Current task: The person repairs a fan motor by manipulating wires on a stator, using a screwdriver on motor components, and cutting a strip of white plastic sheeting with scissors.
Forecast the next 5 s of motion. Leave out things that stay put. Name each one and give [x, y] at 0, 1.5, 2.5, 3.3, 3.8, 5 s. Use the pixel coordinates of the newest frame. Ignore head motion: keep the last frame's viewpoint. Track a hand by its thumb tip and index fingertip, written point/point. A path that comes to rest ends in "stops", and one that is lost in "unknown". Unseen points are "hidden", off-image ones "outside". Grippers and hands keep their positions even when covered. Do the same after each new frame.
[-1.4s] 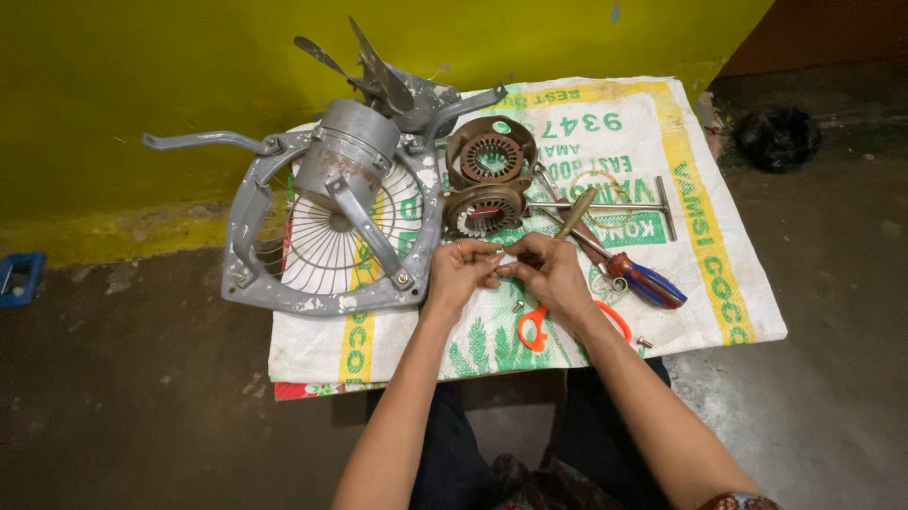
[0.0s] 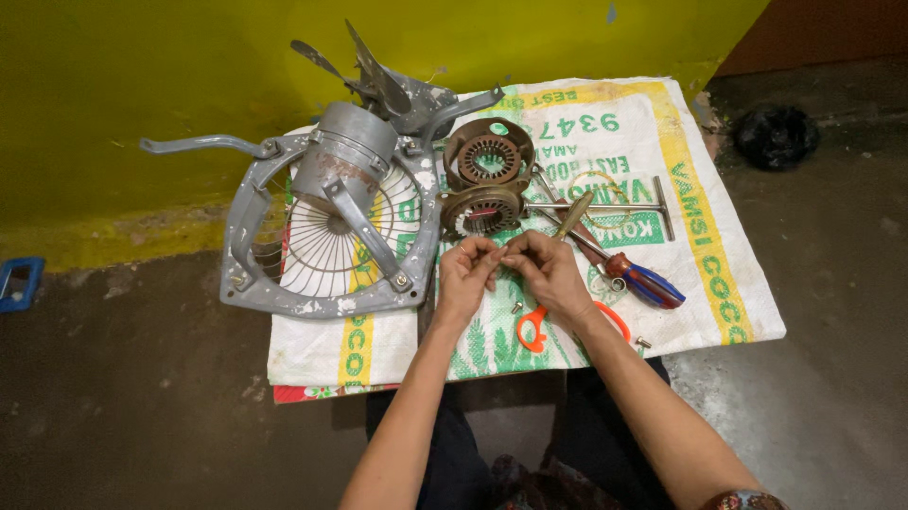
small white plastic strip: [502, 256] [500, 260] [507, 251] [505, 252] [508, 253] [491, 236]
left hand: [503, 252]/[500, 253] [498, 251]/[500, 254] [500, 253]/[503, 242] [501, 251]/[498, 247] [501, 252]/[498, 250] [472, 251]/[475, 245]
right hand: [508, 258]/[510, 259] [506, 258]/[509, 260] [516, 254]/[517, 256] [512, 260]/[508, 253] [512, 263]/[510, 233] [503, 243]/[502, 238]

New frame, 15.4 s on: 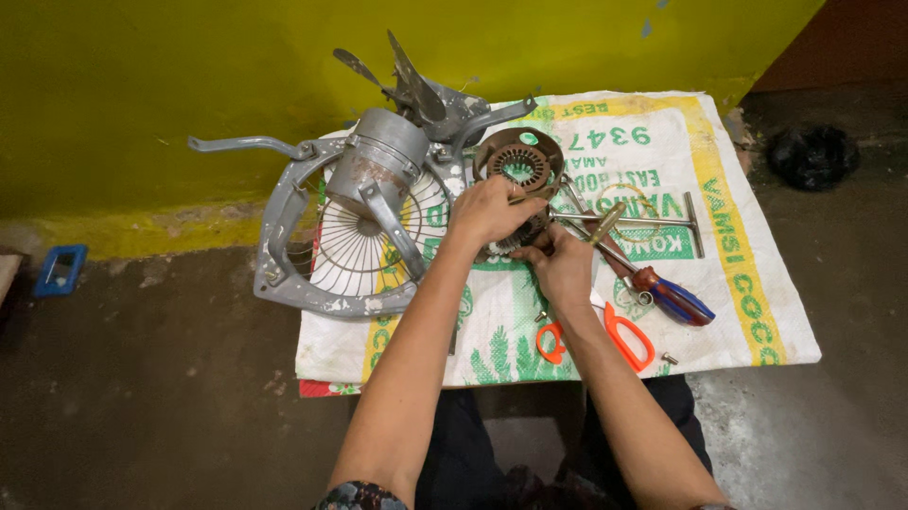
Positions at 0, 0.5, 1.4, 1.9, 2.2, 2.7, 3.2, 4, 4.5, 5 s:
left hand: [543, 206]/[523, 200] [543, 205]/[515, 206] [543, 208]/[516, 203] [519, 211]/[517, 194] [544, 217]/[512, 207] [546, 208]/[504, 199] [492, 201]/[501, 189] [489, 207]/[492, 191] [492, 217]/[489, 181] [495, 221]/[483, 206]
right hand: [517, 253]/[538, 251] [523, 249]/[538, 249] [555, 226]/[558, 234] [583, 217]/[573, 222] [575, 217]/[568, 224] [569, 218]/[564, 225] [560, 223]/[558, 225] [542, 232]/[547, 219] [530, 242]/[545, 222] [527, 246]/[545, 220]

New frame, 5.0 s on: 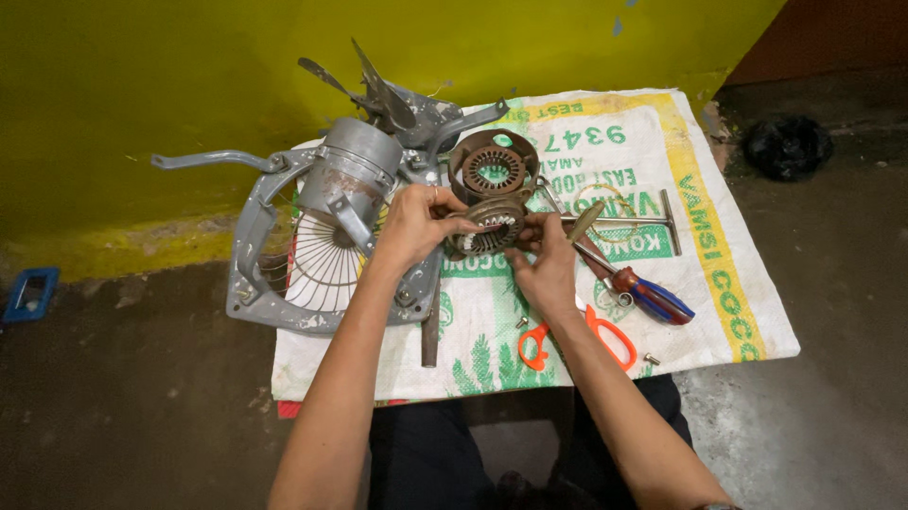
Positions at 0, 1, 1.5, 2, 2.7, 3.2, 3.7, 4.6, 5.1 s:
left hand: [476, 227]/[463, 213] [476, 212]/[455, 190] [534, 293]/[525, 273] [527, 271]/[530, 256] [520, 269]/[520, 261] [517, 269]/[519, 265] [521, 274]/[519, 274] [527, 278]/[521, 279] [528, 279]/[518, 282]
right hand: [510, 251]/[527, 224] [534, 242]/[542, 221] [574, 247]/[567, 237] [541, 270]/[556, 255] [538, 269]/[534, 265] [530, 269]/[528, 270] [527, 274]/[528, 277] stops

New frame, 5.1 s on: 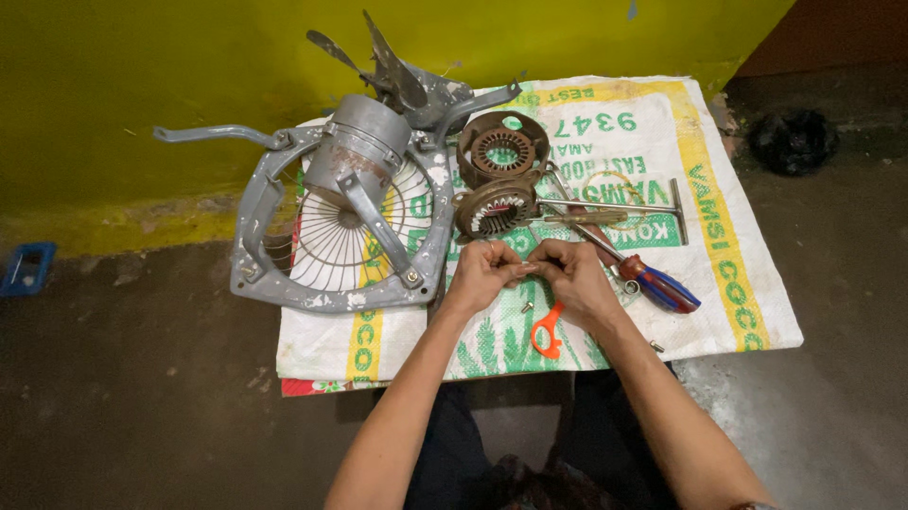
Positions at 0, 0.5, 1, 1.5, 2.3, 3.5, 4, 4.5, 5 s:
left hand: [530, 268]/[520, 270] [526, 264]/[516, 268] [521, 262]/[513, 261] [525, 272]/[523, 262] [520, 250]/[521, 255] [515, 256]/[521, 252] [515, 255]/[522, 248] [519, 253]/[518, 258] [510, 255]/[514, 259]

